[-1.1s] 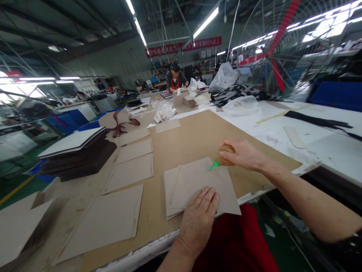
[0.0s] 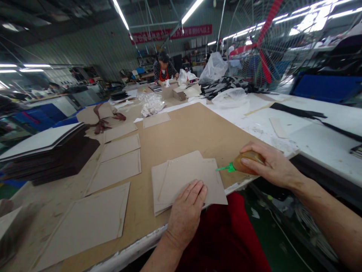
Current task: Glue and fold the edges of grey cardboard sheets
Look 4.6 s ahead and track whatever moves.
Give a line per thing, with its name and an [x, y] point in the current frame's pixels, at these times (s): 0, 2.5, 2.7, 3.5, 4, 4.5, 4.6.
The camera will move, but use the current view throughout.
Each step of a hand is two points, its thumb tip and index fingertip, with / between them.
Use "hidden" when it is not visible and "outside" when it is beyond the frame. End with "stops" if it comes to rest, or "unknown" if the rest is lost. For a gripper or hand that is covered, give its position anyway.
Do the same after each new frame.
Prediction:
glue bottle with green nozzle: [248, 162] hidden hidden [265, 163] [265, 164] [265, 163] [262, 162]
grey cardboard sheet: [189, 184] [160, 123] [163, 138] [160, 134] stops
grey cardboard sheet: [158, 181] [158, 181] [158, 181] [187, 178] [187, 179] [191, 181] [191, 182]
left hand: [198, 199]/[207, 188] [165, 131]/[168, 127] [170, 141]/[170, 141] [182, 183]/[179, 167] [179, 212]/[184, 195] [185, 210]/[191, 196] [192, 209]/[195, 193]

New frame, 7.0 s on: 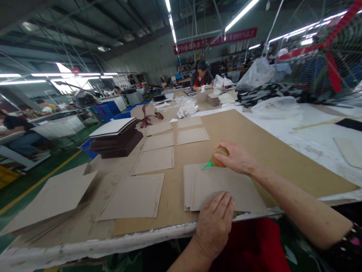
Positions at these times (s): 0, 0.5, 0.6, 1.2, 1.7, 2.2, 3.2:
glue bottle with green nozzle: [219, 157] [254, 155] [264, 156] [236, 156] [280, 163] [283, 164] [302, 183]
left hand: [231, 214]/[234, 200] [230, 213]/[234, 200] [230, 212]/[234, 199] [227, 211]/[233, 199] [225, 209]/[234, 199] stops
right hand: [216, 154]/[215, 153] [248, 150]/[248, 151] [258, 151]/[259, 152] [233, 153]/[232, 153] [273, 159]/[272, 158] [274, 159]/[273, 158] [291, 177]/[287, 173]

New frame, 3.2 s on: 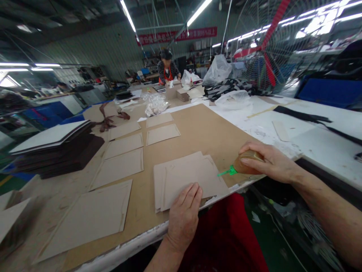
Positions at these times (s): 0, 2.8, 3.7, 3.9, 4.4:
glue bottle with green nozzle: [249, 162] hidden hidden [263, 162] [264, 163]
grey cardboard sheet: [191, 181] [168, 150] stops
grey cardboard sheet: [159, 185] [159, 185] [195, 192] [198, 199] [194, 194]
left hand: [193, 200]/[202, 188] [172, 163]/[169, 158] [183, 175]/[176, 172] [184, 182]/[176, 173] [196, 233]/[202, 218]

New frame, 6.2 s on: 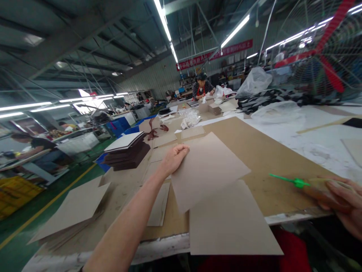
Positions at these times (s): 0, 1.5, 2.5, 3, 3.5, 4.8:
glue bottle with green nozzle: hidden [245, 207] [227, 178] [237, 172] [225, 170] [283, 170]
grey cardboard sheet: [206, 169] [232, 206] [235, 211] [235, 209] [235, 211] [235, 207]
left hand: [189, 150]/[191, 153] [259, 258]/[261, 243] [260, 261]/[261, 242] [259, 259]/[260, 241] [256, 256]/[260, 240] [250, 253]/[260, 239]

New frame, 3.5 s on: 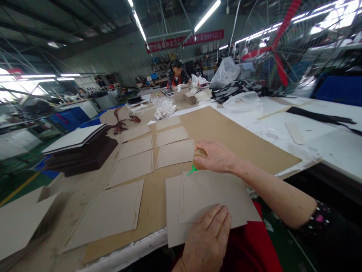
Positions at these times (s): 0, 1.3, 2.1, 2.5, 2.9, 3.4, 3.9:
glue bottle with green nozzle: [200, 159] [249, 152] [276, 170] [281, 175] [281, 175] [315, 207] [316, 180]
left hand: [228, 233]/[232, 217] [223, 231]/[231, 216] [218, 229]/[232, 217] [217, 228]/[232, 216] [217, 227]/[232, 215] [219, 227]/[232, 215] [228, 225]/[226, 205]
right hand: [198, 157]/[199, 156] [244, 150]/[244, 148] [267, 167]/[266, 166] [274, 173]/[271, 169] [274, 173]/[271, 170] [302, 203]/[293, 194] [314, 169]/[311, 168]

